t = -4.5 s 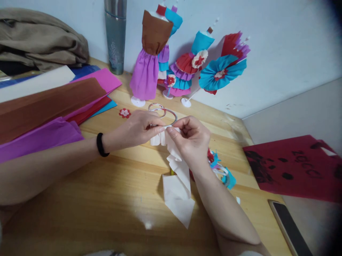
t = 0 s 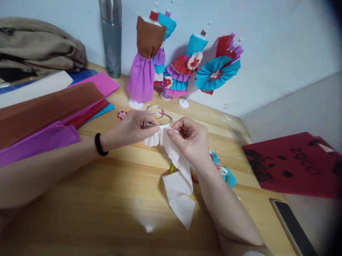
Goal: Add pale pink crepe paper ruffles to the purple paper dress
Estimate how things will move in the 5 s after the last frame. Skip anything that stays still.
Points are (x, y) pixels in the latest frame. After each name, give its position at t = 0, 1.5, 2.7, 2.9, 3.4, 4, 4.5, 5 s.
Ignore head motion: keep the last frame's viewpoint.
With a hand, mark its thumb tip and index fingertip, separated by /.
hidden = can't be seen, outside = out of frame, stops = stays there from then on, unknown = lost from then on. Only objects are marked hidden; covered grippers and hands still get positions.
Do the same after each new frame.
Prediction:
pale pink crepe paper strip: (177, 155) (179, 152) (183, 146) (184, 146) (182, 144) (182, 142) (183, 142) (177, 155)
right hand: (167, 130)/(172, 135) (167, 133)/(170, 133) (174, 128)/(175, 127) (177, 125)/(176, 125) (178, 126)/(177, 126) (180, 125)/(179, 124) (182, 124)/(181, 124) (166, 136)/(166, 135)

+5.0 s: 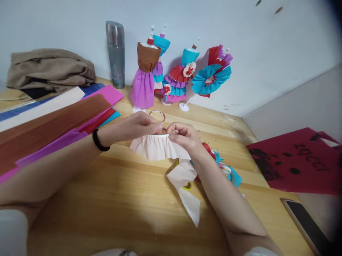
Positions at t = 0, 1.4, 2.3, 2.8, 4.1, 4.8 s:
pale pink crepe paper strip: (177, 153) (177, 157) (175, 158) (175, 161) hidden (151, 152)
thin white tape roll: hidden (160, 119) (160, 121) (160, 120) (164, 125) (163, 115)
right hand: (167, 136)/(168, 136) (163, 138)/(166, 144) (164, 141)/(166, 145) (162, 143)/(161, 146) (175, 134)/(165, 124) (175, 126)/(169, 127)

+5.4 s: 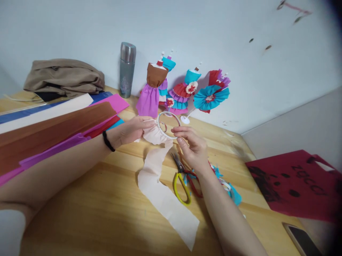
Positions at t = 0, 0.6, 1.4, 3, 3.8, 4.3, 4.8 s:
pale pink crepe paper strip: (153, 160) (157, 158) (158, 158) (159, 156) (159, 155) (164, 153) (165, 156)
thin white tape roll: (169, 125) (170, 126) (183, 121) (161, 132) (157, 135) (151, 130) (145, 126)
left hand: (159, 124)/(162, 128) (160, 126)/(159, 130) (158, 122)/(151, 131) unknown
right hand: (178, 138)/(173, 138) (177, 139)/(172, 138) (183, 135)/(178, 136) (167, 143)/(166, 142) (168, 145)/(166, 143) (167, 148)/(167, 151) (165, 151)/(166, 153)

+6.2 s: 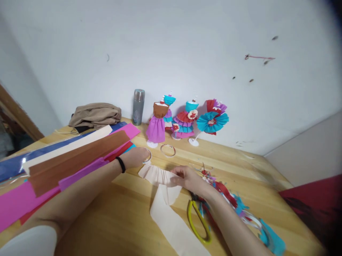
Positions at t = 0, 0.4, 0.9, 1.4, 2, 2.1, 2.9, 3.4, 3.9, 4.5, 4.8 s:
pale pink crepe paper strip: (167, 188) (166, 184) (166, 187) (165, 187) (165, 190) (165, 191) (165, 191) (165, 189) (170, 191) (176, 197) (175, 203)
mini mannequin in brown and purple paper dress: (158, 119) (158, 119) (161, 118) (171, 129) (173, 135) (174, 135) (177, 138) stops
left hand: (142, 158)/(146, 159) (151, 111)/(153, 109) (164, 99)/(166, 100) (179, 105)/(177, 107) (180, 110)/(181, 112) (179, 110)/(181, 112) (179, 117)/(181, 110) (139, 162)/(136, 164) (142, 164)/(140, 165) (146, 166)/(141, 167) (143, 164)/(141, 166)
right hand: (172, 182)/(171, 182) (173, 181)/(170, 182) (172, 180)/(173, 183) (171, 181)/(173, 185) (168, 184)/(172, 189) (169, 185)/(172, 189) (169, 184)/(170, 187) (170, 188)/(173, 189) (179, 192)/(178, 192) (183, 198)/(182, 200) (176, 209)/(183, 214)

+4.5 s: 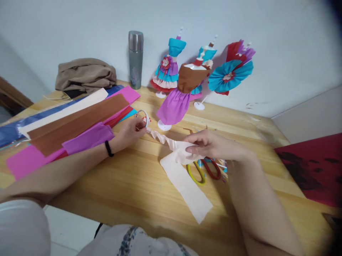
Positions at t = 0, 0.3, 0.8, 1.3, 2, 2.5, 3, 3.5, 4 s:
pale pink crepe paper strip: (177, 153) (176, 158) (183, 146) (188, 150) (193, 160) (188, 196) (187, 190) (187, 187) (186, 183)
thin white tape roll: (142, 119) (141, 119) (140, 108) (145, 117) (148, 138) (144, 135) (144, 129) (140, 125) (138, 125)
left hand: (147, 128)/(142, 130) (143, 127)/(141, 128) (138, 120)/(138, 121) (142, 126)/(139, 127) (141, 142)/(152, 135) (143, 143)/(152, 139) (143, 142)/(152, 137) (139, 140)/(150, 135) (139, 138)/(149, 132)
right hand: (185, 152)/(183, 155) (178, 162)/(183, 165) (186, 148)/(189, 153) (192, 152)/(190, 152) (204, 161)/(202, 158) (218, 204)/(188, 194) (159, 143)/(157, 140) (152, 133)/(147, 135) (145, 130)/(138, 132)

